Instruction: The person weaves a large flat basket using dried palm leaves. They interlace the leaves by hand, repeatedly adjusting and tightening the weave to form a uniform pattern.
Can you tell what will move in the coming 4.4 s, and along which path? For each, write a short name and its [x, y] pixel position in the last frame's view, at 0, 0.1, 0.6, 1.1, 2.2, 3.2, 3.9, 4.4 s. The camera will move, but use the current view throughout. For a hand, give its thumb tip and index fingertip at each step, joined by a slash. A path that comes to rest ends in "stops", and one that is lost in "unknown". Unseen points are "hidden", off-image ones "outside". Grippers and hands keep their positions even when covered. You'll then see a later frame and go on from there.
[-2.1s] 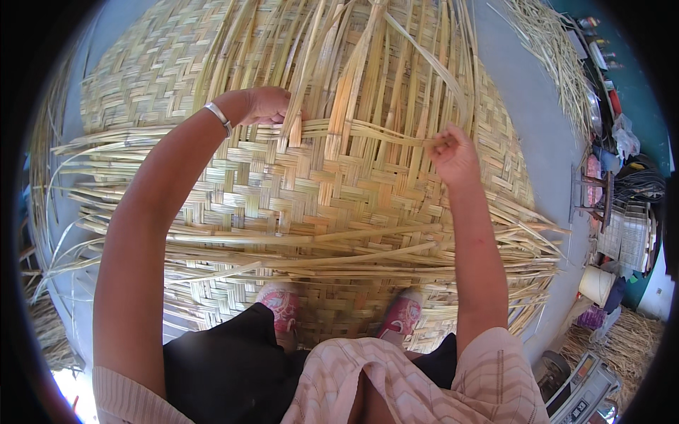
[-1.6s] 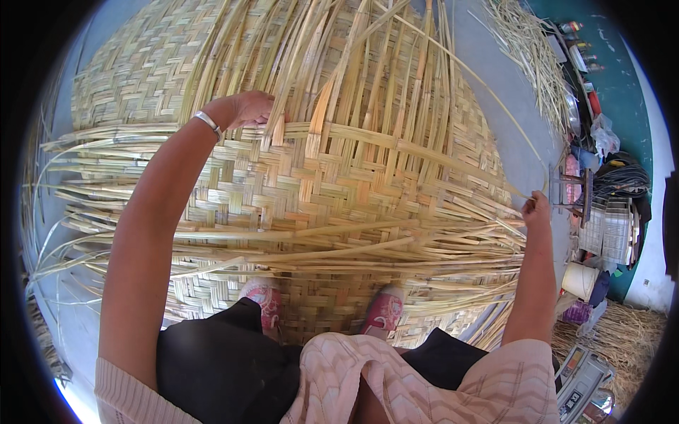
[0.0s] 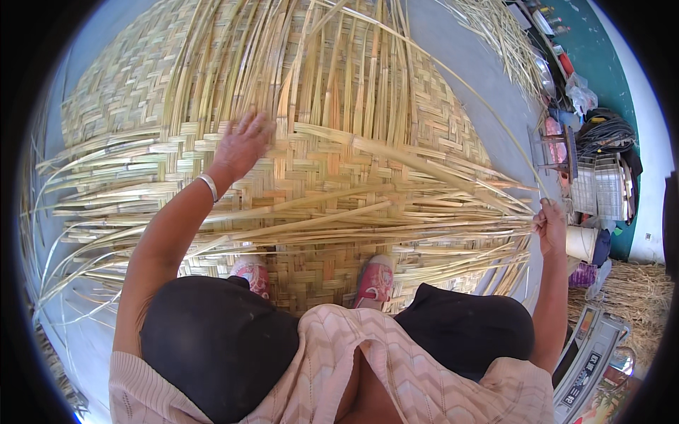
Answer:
thin dried palm sliver: [467, 85] [466, 104] [470, 94] hidden hidden hidden hidden hidden
pale dried palm strip: [276, 64] [276, 64] [276, 64] [276, 64] [255, 51] [253, 64] [254, 71] [252, 71]
left hand: [269, 146]/[270, 122] [267, 146]/[271, 124] [267, 150]/[270, 129] [227, 137]/[229, 122] [245, 125]/[243, 120] [246, 130]/[241, 127] [244, 133]/[238, 131] [245, 132]/[237, 131]
right hand: [542, 202]/[539, 205] [526, 208]/[528, 213] [543, 221]/[539, 224] [550, 241]/[546, 243] [245, 90]/[256, 91] [248, 87]/[249, 90] [244, 89]/[247, 95] [246, 95]/[254, 102]

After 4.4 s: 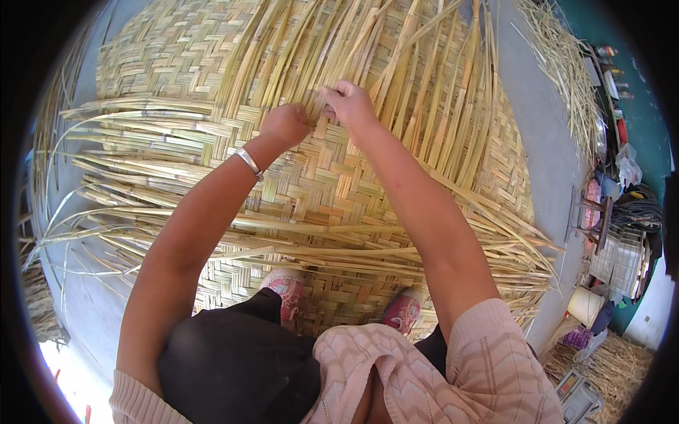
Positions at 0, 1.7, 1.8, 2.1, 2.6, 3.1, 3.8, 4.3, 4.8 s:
pale dried palm strip: [334, 66] [308, 153] [309, 148] [314, 134] [343, 111] [352, 111] [356, 107] [353, 105] [331, 136]
left hand: [309, 130]/[300, 126] [307, 168]/[308, 172] [306, 168]/[308, 171] [299, 151]/[302, 151] [295, 151]/[301, 142] [296, 146]/[300, 141] [330, 90]/[327, 92] [326, 84]/[321, 89] [301, 131]/[301, 129]
right hand: [320, 91]/[329, 101] [300, 132]/[309, 139] [302, 132]/[310, 139] [305, 130]/[311, 134] [317, 112]/[324, 118] [315, 115]/[326, 123] [311, 118]/[316, 118] [313, 116]/[318, 108] [315, 111]/[321, 117]

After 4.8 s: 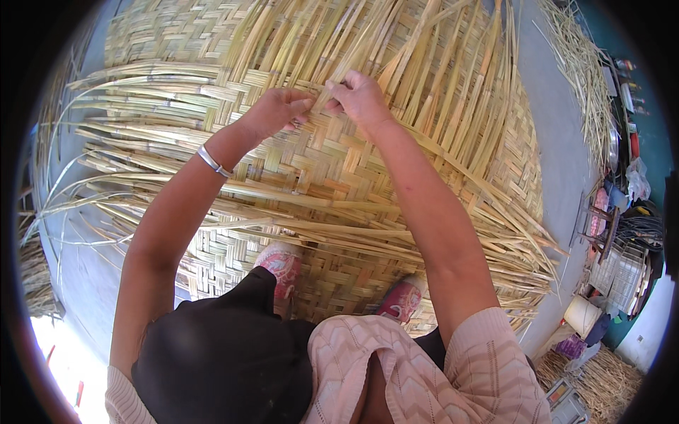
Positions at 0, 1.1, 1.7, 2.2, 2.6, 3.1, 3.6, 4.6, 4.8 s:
pale dried palm strip: [348, 58] [333, 47] [332, 53] [338, 56] [347, 63] [329, 68] [328, 69] [314, 61] [324, 58]
left hand: [312, 100]/[312, 99] [300, 115]/[308, 123] [287, 117]/[291, 127] [295, 127]/[302, 137] [288, 124]/[296, 133] [292, 140]/[297, 151] [295, 143]/[301, 155] [279, 150]/[291, 154] [288, 153]/[292, 161]
right hand: [328, 80]/[333, 88] [304, 98]/[318, 104] [293, 109]/[302, 112] [304, 104]/[307, 107] [303, 104]/[306, 106] [301, 110]/[301, 114] [306, 109]/[301, 111] [284, 118]/[291, 122] [286, 126]/[293, 130]

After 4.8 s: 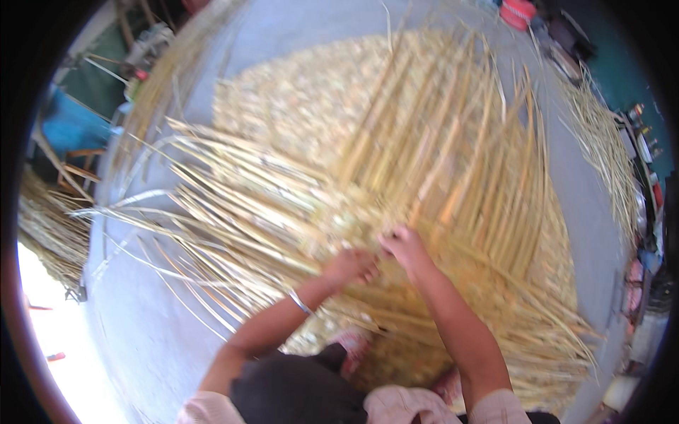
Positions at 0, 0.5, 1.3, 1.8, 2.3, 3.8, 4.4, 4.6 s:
pale dried palm strip: [408, 185] [426, 181] [409, 199] [397, 206] [406, 207] [425, 184] [423, 184] [417, 182]
left hand: [376, 256]/[377, 263] [359, 248]/[364, 251] [378, 266]/[378, 272] [379, 265]/[380, 272] [383, 272]/[379, 275] [386, 240]/[393, 228] [389, 232]/[389, 227] [400, 206]/[396, 203]
right hand: [377, 235]/[381, 239] [387, 223]/[387, 227] [385, 238]/[385, 243] [378, 246]/[383, 252] [382, 252]/[386, 255] [406, 208]/[417, 215] [403, 206]/[410, 212] [402, 206]/[407, 206]

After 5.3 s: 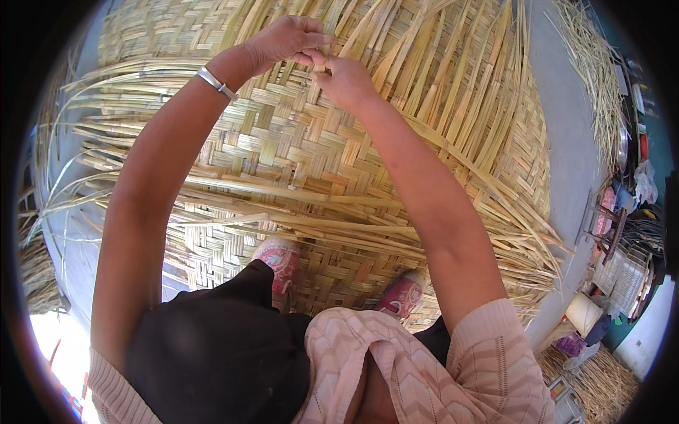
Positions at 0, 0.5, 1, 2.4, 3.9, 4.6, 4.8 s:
long wide dried palm strip: [450, 149] [450, 149] [450, 149] [450, 149] [509, 164] outside [427, 5]
pale dried palm strip: [334, 26] [336, 32] [343, 32] [376, 11] hidden hidden hidden
left hand: [332, 38]/[332, 45] [333, 48]/[327, 56] [340, 50]/[329, 56] [333, 63]/[325, 58] [413, 129]/[423, 112] [405, 93]/[399, 91] [408, 92]/[402, 90]
right hand: [312, 77]/[323, 74] [315, 82]/[324, 84] [326, 74]/[334, 75] [357, 27]/[363, 23] [532, 192]/[526, 184] [527, 79]/[531, 60] [487, 106]/[487, 102]

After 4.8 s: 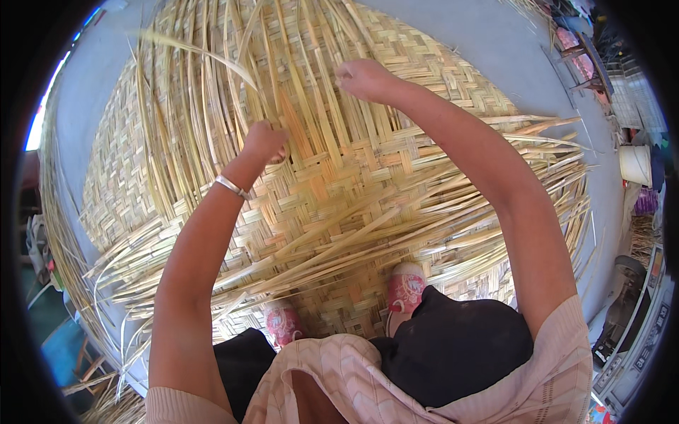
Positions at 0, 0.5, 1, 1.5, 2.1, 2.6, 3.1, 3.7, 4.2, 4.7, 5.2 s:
long wide dried palm strip: [233, 66] [251, 74] [253, 75] [288, 83] [331, 95] [385, 125] [408, 104] [462, 132] [390, 59] [329, 40] [357, 57]
orange-tinted dried palm strip: [280, 95] [277, 96] [276, 89] [280, 76] [276, 84] [282, 89] [294, 82] stops
yellow dried palm strip: [316, 101] [316, 101] [316, 101] [317, 52] [314, 63] [325, 79] [325, 79] hidden hidden hidden hidden
narrow dried palm strip: hidden hidden hidden hidden hidden hidden hidden [368, 66] [368, 66] [377, 66] [385, 60]
left hand: [283, 133]/[279, 135] [281, 119]/[289, 124] [282, 116]/[298, 118] [294, 120]/[306, 127] [299, 124]/[309, 128] [289, 121]/[302, 129] [323, 152]/[318, 129] [365, 139]/[370, 122] [374, 111]/[360, 118] [366, 99]/[363, 97] [378, 87]/[384, 96]
right hand: [337, 84]/[341, 78] [342, 94]/[343, 98] [326, 85]/[330, 90] [313, 67]/[303, 82] [338, 74]/[337, 67] [379, 121]/[381, 118] [427, 83]/[442, 69] [575, 159]/[573, 158] [552, 37]/[566, 24] [390, 95]/[391, 93] [393, 90]/[394, 92]

